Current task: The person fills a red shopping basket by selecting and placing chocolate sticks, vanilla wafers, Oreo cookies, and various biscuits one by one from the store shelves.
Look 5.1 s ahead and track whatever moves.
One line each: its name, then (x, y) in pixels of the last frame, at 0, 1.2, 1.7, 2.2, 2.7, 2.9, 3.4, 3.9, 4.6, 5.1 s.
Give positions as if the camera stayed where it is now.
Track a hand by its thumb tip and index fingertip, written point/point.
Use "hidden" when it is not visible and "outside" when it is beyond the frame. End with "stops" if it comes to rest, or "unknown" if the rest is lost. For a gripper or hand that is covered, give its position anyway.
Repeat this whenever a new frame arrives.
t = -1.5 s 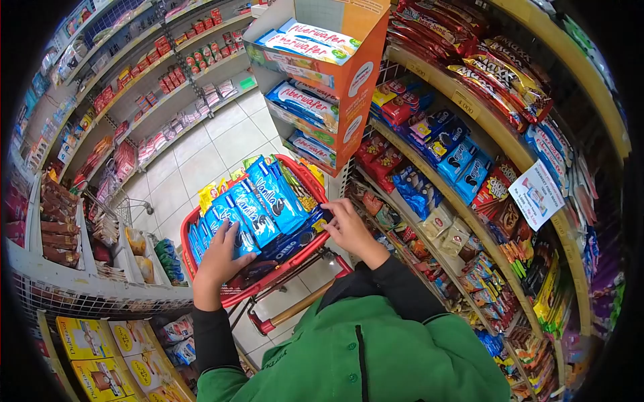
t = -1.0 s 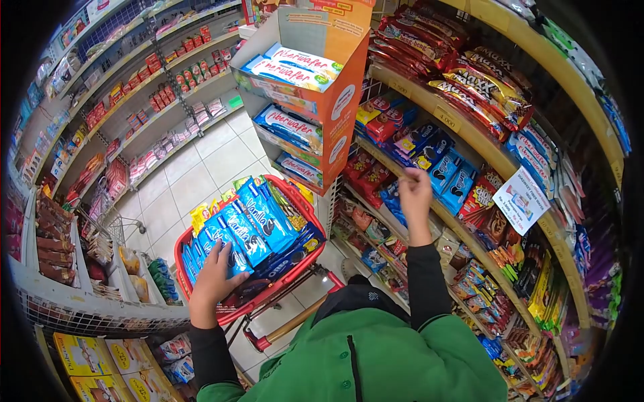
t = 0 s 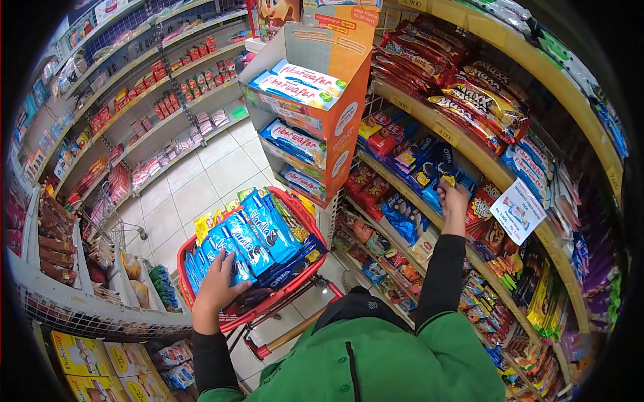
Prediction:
dark blue Oreo pack: (444, 167) (355, 230) (324, 255) (323, 259) (323, 257) (304, 263) (285, 271) (291, 271) stops
left hand: (249, 286)/(231, 253) (242, 261)/(239, 249) (265, 274)/(265, 267) (268, 282)/(265, 279) (235, 261)/(231, 249) (237, 263)/(234, 250) (237, 264)/(235, 254) (236, 264)/(233, 256) (240, 267)/(238, 258) (243, 269)/(239, 256)
right hand: (441, 178)/(443, 180) (395, 236)/(389, 222) (366, 251)/(356, 237) (367, 252)/(360, 239) (363, 249)/(355, 240) (339, 255)/(330, 246) (313, 255)/(312, 244) (317, 255)/(319, 244) (403, 149)/(424, 147) (405, 149)/(435, 152)

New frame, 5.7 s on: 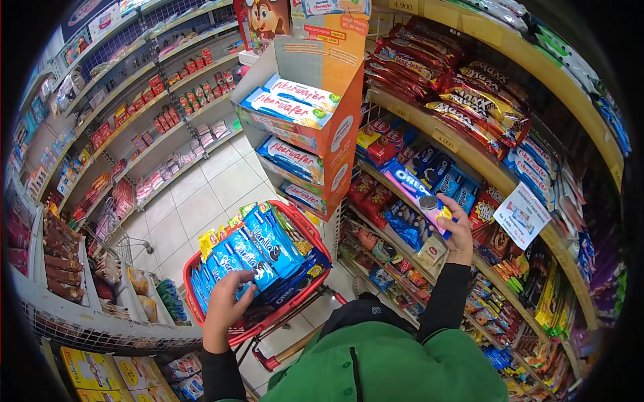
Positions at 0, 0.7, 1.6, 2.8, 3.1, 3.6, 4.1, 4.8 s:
pink and blue Oreo pack: (417, 194) (371, 227) (367, 246) (291, 281) (293, 281) (289, 281) stops
left hand: (254, 290)/(251, 276) (271, 306)/(245, 267) (272, 310)/(251, 268) (259, 303)/(248, 268) stops
right hand: (440, 219)/(438, 195) (409, 237)/(404, 221) (403, 247)/(401, 236) (308, 277)/(310, 258) (313, 271)/(318, 248) (306, 276)/(316, 242) (418, 183)/(427, 176) (406, 172)/(407, 161)

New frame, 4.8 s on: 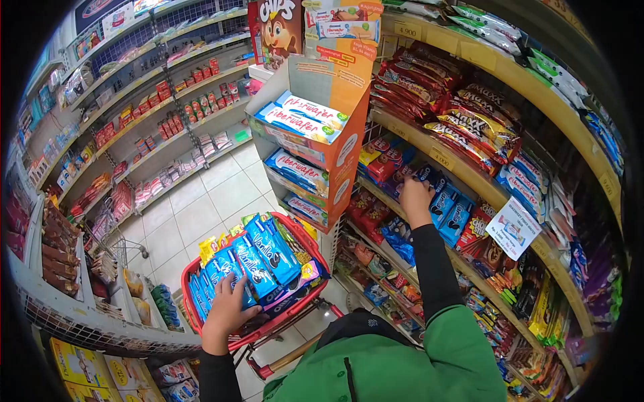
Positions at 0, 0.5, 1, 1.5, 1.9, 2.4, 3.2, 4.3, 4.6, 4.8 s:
pink and blue Oreo pack: (415, 177) (447, 179) (409, 249) (337, 276) (298, 284) (288, 296) stops
red Slai O'lai biscuit pack: (387, 163) (387, 163) (387, 163) (387, 163) (387, 163) (387, 163) (387, 163) (385, 171) (390, 183) (387, 209)
left hand: (258, 311)/(244, 278) (258, 310)/(246, 277) (260, 306)/(251, 276) (237, 287)/(226, 266) (238, 288)/(225, 267) (239, 289)/(227, 268) (238, 291)/(226, 269) (177, 281)/(161, 271) (184, 279)/(169, 267) (190, 279)/(173, 268)
right hand: (404, 189)/(405, 178) (471, 181)/(473, 172) (449, 225)/(451, 226) (354, 261)/(352, 251) (316, 269)/(317, 260) (293, 264)/(299, 254) (374, 198)/(378, 197) (388, 160)/(392, 162) (390, 193)/(389, 190) (376, 231)/(379, 223)

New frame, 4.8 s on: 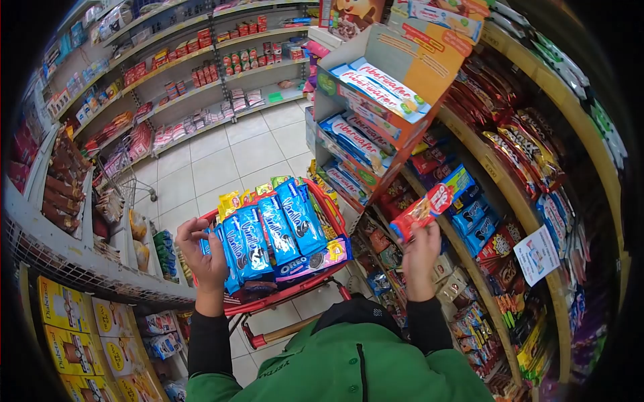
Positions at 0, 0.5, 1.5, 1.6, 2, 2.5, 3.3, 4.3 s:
red Slai O'lai biscuit pack: (433, 204) (322, 226) (321, 260) (322, 259) (308, 251) (293, 223) stops
red Slai O'lai biscuit pack: (430, 161) (430, 161) (430, 161) (430, 161) (430, 161) (430, 161) (430, 161) (452, 180)
left hand: (210, 235)/(194, 219) (230, 242)/(220, 225) (281, 259)/(284, 252) (278, 252)/(281, 244) (260, 238)/(253, 222) (254, 239)/(239, 220) (229, 232)/(224, 214) (233, 237)/(217, 210)
right hand: (417, 223)/(421, 216) (325, 274)/(324, 255) (371, 268)/(367, 256) (374, 270)/(368, 258) (356, 286)/(347, 266) (305, 263)/(308, 244) (427, 171)/(422, 176) (462, 197)/(463, 198)

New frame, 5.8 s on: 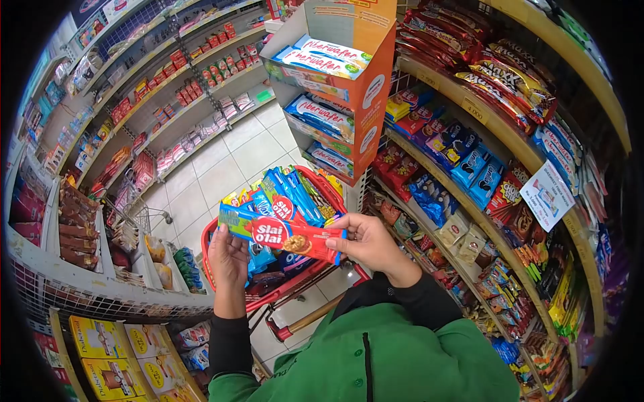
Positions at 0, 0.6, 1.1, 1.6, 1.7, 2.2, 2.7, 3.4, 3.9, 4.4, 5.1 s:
red Slai O'lai biscuit pack: (279, 235) (274, 235) (269, 224) stops
red Slai O'lai biscuit pack: (415, 120) (415, 120) (415, 120) (415, 120) (415, 120) (415, 120) (415, 120) (436, 167) (323, 211) (279, 234) (266, 219)
left hand: (222, 225)/(227, 218) (263, 232)/(255, 225) (259, 230)/(245, 210) (231, 230)/(221, 208) (228, 230)/(217, 208) (224, 232)/(212, 210) (225, 235)/(213, 211) (241, 237)/(234, 210) (270, 242)/(278, 223) (273, 242)/(280, 230) (259, 225)/(260, 222)
right hand: (328, 242)/(327, 231) (323, 263)/(317, 255) (365, 228)/(357, 221) (431, 128)/(431, 125) (426, 120)/(426, 118) (410, 111)/(422, 113) (417, 119)/(427, 117) (416, 202)/(437, 168) (342, 263)/(340, 221) (334, 268)/(323, 241) (392, 210)/(384, 197)

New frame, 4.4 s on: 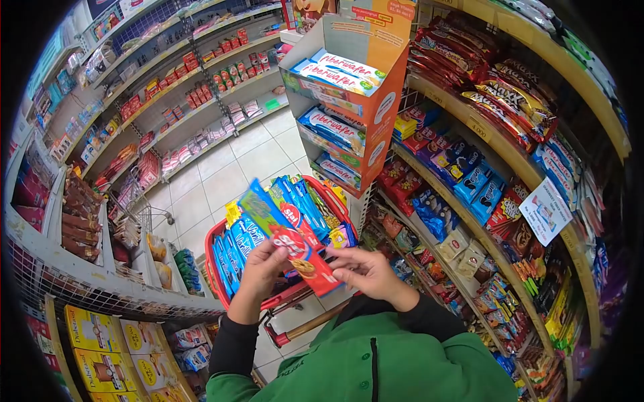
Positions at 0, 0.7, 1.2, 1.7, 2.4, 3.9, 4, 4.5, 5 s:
red Slai O'lai biscuit pack: (288, 239) (274, 225) stops
yellow Slai O'lai biscuit pack: (406, 125) (406, 125) (406, 125) (406, 125) (407, 119) (299, 248) (298, 247) (232, 235) (250, 238)
left hand: (281, 247)/(288, 236) (266, 230)/(267, 227) (262, 233)/(229, 211) (224, 241)/(198, 236) (219, 234)/(199, 231) (288, 250)/(289, 238) (289, 248)/(288, 235) (216, 230)/(227, 220) (237, 232)/(242, 224)
right hand: (339, 274)/(329, 249) (396, 221)/(390, 209) (421, 212)/(416, 201) (430, 141)/(422, 137) (400, 115)/(404, 118) (352, 271)/(340, 247) (345, 280)/(334, 255) (366, 276)/(351, 255) (376, 267)/(361, 245)

